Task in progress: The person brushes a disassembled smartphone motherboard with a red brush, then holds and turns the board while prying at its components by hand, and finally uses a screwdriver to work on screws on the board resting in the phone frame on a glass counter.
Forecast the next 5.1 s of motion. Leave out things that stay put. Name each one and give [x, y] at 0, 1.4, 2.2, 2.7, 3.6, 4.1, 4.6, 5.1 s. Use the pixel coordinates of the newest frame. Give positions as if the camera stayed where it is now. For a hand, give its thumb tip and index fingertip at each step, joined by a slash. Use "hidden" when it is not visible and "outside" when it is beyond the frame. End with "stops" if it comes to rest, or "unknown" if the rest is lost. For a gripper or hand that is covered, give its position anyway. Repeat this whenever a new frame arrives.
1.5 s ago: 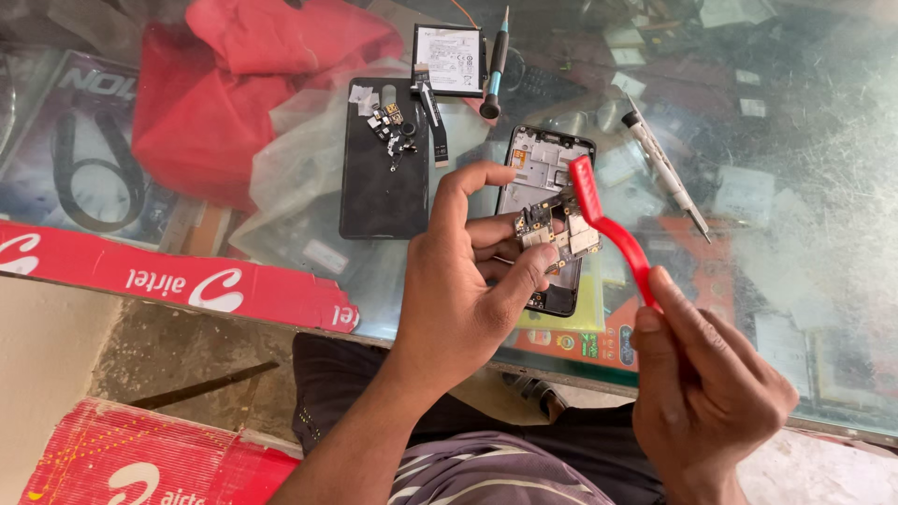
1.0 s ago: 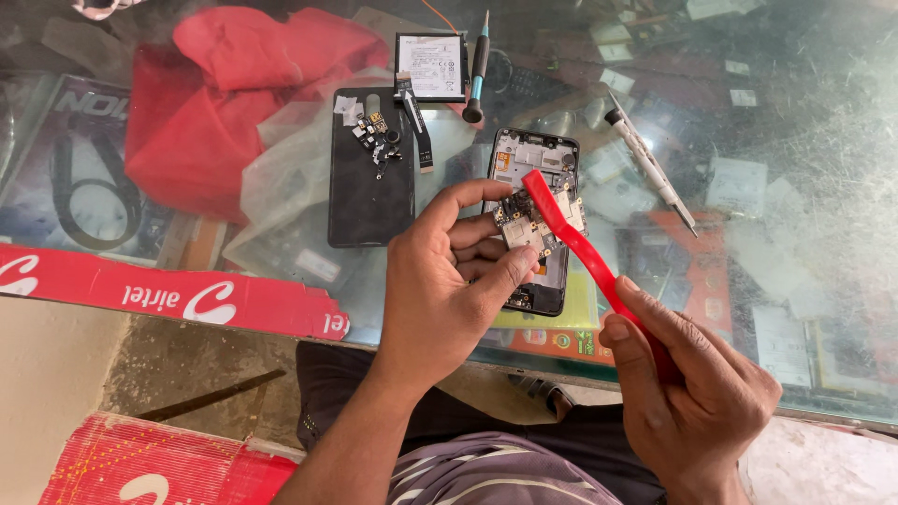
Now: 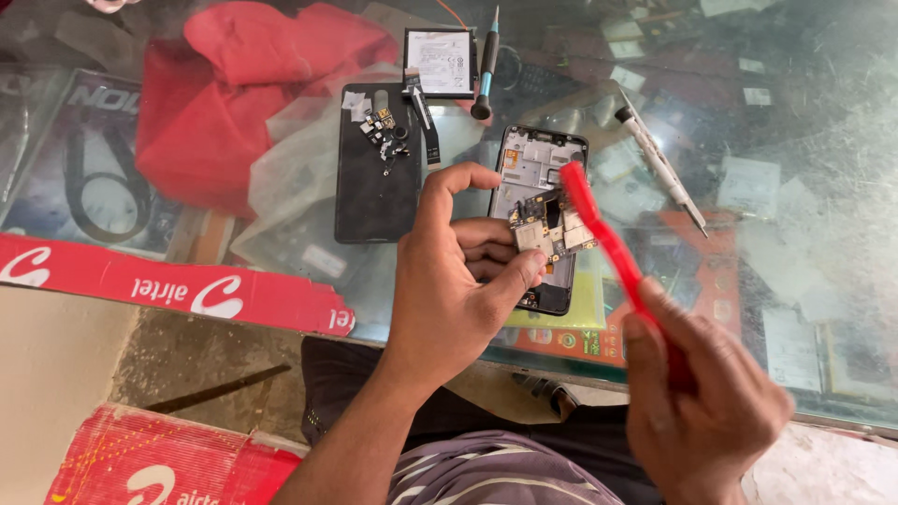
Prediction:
red brush: [622, 261] [570, 304] [611, 289] [623, 284] [613, 267] [579, 298] [589, 294] [560, 316]
smartphone motherboard: [550, 227] [552, 226] [546, 228] [518, 221] [525, 234] stops
left hand: [535, 254]/[495, 182] [531, 251]/[489, 187] [530, 254]/[492, 180] [524, 245]/[515, 159] [551, 285]/[503, 177] [540, 272]/[505, 176] [540, 274]/[505, 177] [528, 275]/[506, 177]
right hand: [634, 309]/[655, 282] [599, 348]/[611, 322] [645, 328]/[659, 307] [647, 327]/[678, 301] [647, 319]/[656, 289] [619, 333]/[633, 302] [622, 336]/[646, 306] [589, 356]/[608, 326]

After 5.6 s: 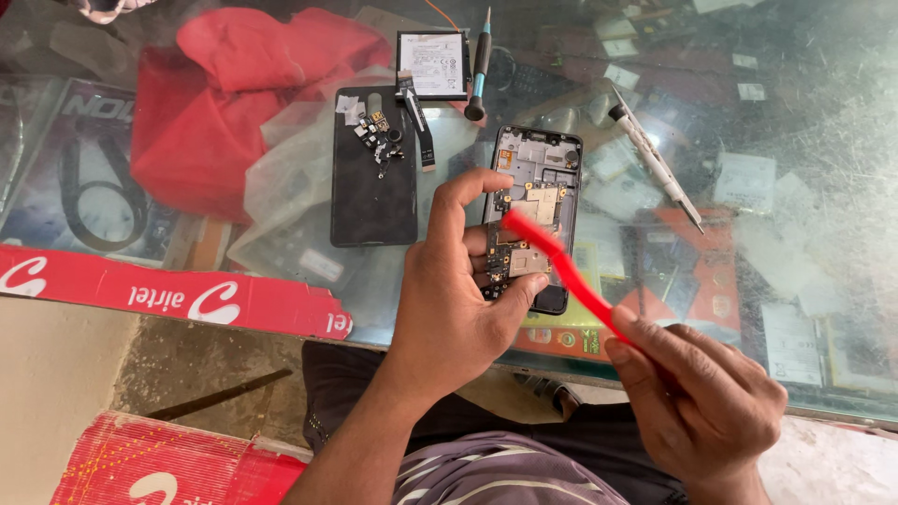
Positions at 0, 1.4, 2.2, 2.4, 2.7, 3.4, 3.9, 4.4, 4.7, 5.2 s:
red brush: [585, 295] [577, 300] [635, 262] [619, 296] [612, 296] [588, 319] [594, 301] [644, 268] [620, 287] [597, 305]
left hand: [538, 277]/[500, 182] [538, 279]/[499, 187] [545, 280]/[503, 185] [548, 275]/[499, 177] [545, 280]/[494, 172] [540, 277]/[501, 179] [545, 293]/[519, 195] [545, 291]/[515, 192] [545, 293]/[511, 190] [543, 288]/[507, 189]
right hand: [617, 331]/[640, 305] [602, 344]/[621, 315] [645, 318]/[666, 287] [664, 323]/[667, 293] [669, 331]/[661, 295] [651, 347]/[638, 319] [657, 337]/[651, 304] [703, 317]/[692, 280] [677, 328]/[672, 294] [682, 334]/[673, 308]

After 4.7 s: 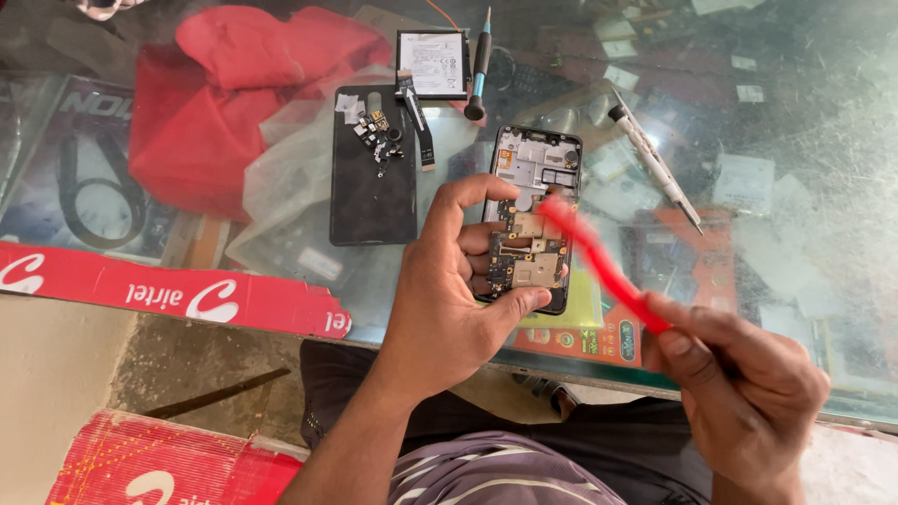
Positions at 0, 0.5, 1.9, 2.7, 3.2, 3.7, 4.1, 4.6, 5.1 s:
red brush: [619, 288] [596, 306] [590, 324] [654, 280] [633, 284] [624, 270] [626, 271] [616, 253] [576, 274]
smartphone motherboard: [530, 245] [528, 243] [516, 229] [509, 226] [515, 225] [517, 230] [511, 223] [512, 205] [522, 208]
left hand: [544, 293]/[510, 191] [542, 288]/[506, 189] [535, 281]/[496, 167] [503, 250]/[504, 225] [526, 284]/[517, 219] [536, 280]/[506, 185] [538, 279]/[485, 198] [525, 256]/[497, 166] [527, 258]/[501, 180]
right hand: [675, 329]/[670, 295] [680, 335]/[672, 309] [651, 345]/[642, 315] [719, 326]/[715, 305] [692, 328]/[687, 310] [671, 308]/[674, 281] [648, 310]/[668, 281] [636, 291]/[650, 260] [603, 307]/[618, 280]

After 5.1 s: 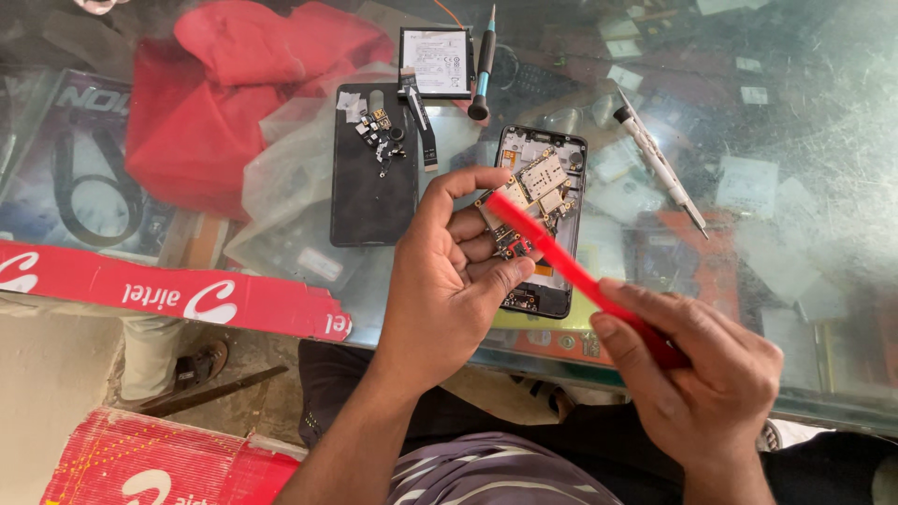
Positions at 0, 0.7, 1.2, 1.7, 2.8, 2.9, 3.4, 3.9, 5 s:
red brush: [578, 276] [623, 252] [615, 258] [630, 248] [629, 249] [586, 283] [605, 283] [605, 275] [583, 288]
smartphone motherboard: [525, 209] [528, 217] [529, 217] [528, 214] [521, 207] [514, 205] [505, 218] [503, 210] [528, 188]
left hand: [529, 260]/[504, 180] [529, 266]/[504, 190] [533, 262]/[505, 192] [534, 264]/[500, 191] [526, 257]/[485, 188] [520, 256]/[478, 187] [513, 275]/[474, 202] [506, 261]/[470, 182] [517, 251]/[494, 164]
right hand: [605, 310]/[620, 283] [641, 294]/[667, 269] [630, 301]/[658, 276] [647, 299]/[671, 273] [655, 299]/[678, 278] [615, 322]/[633, 296] [636, 332]/[653, 304] [631, 317]/[652, 288] [620, 319]/[629, 296]

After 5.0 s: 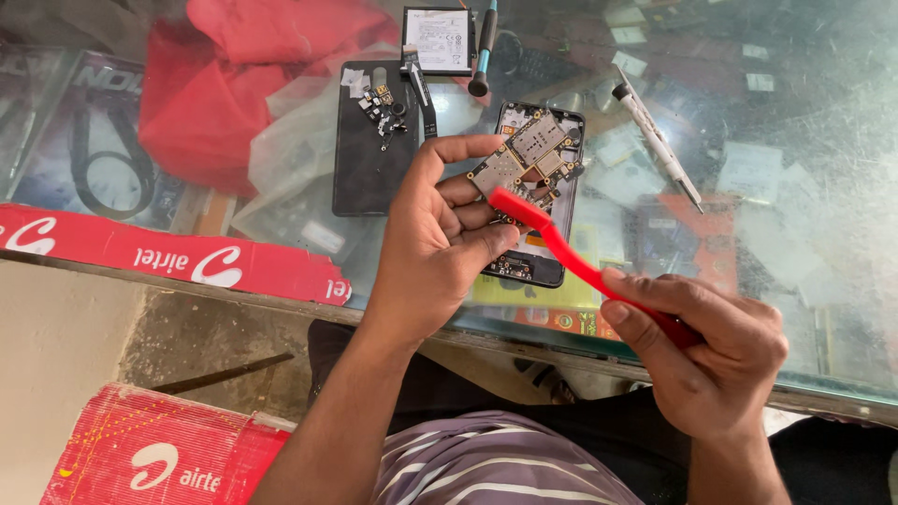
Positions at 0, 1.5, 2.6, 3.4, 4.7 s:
red brush: [581, 268] [653, 231] [640, 234] [618, 248] [591, 258]
smartphone motherboard: [528, 167] [509, 164] [491, 182] [491, 184] [515, 197]
left hand: [516, 229]/[495, 143] [507, 210]/[517, 169] [521, 232]/[507, 184] [517, 225]/[480, 137] [531, 240]/[499, 158]
right hand: [617, 298]/[627, 275] [688, 278]/[700, 246] [673, 283]/[693, 252] [669, 281]/[676, 264] [637, 290]/[646, 274]

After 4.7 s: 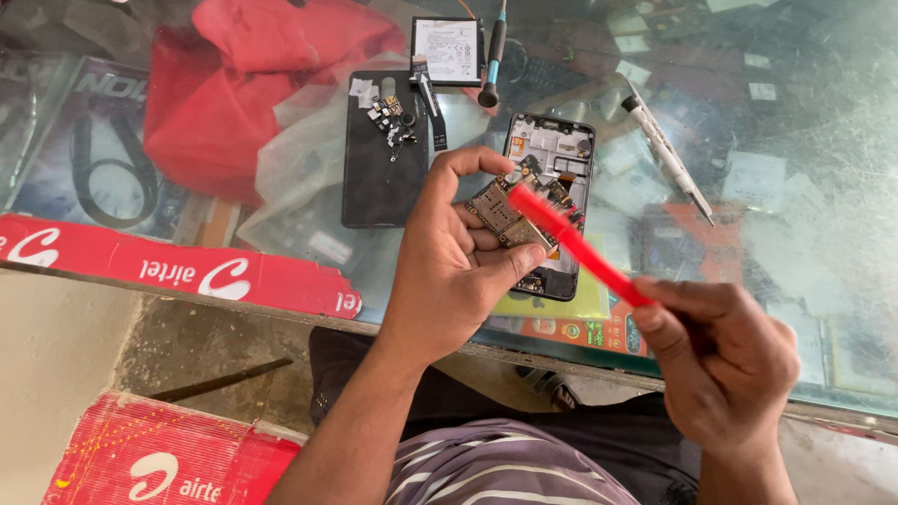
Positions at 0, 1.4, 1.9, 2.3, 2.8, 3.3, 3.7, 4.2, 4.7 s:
red brush: [598, 268] [628, 244] [628, 247] [583, 281] [573, 289] [590, 260] [579, 278] [620, 260] [604, 263]
smartphone motherboard: [523, 208] [532, 218] [530, 217] [532, 214] [534, 213] [532, 215] [532, 208] [506, 190] [509, 189]
left hand: [539, 251]/[507, 168] [533, 257]/[502, 183] [535, 255]/[500, 179] [541, 256]/[501, 177] [535, 258]/[506, 171] [541, 257]/[505, 176] [538, 255]/[500, 174] [521, 228]/[474, 159] [486, 227]/[470, 151]
right hand: [645, 301]/[654, 285] [681, 286]/[683, 281] [676, 286]/[684, 263] [636, 312]/[637, 296] [626, 319]/[630, 301] [649, 296]/[650, 280] [641, 304]/[636, 290] [681, 288]/[684, 271] [664, 291]/[664, 273]

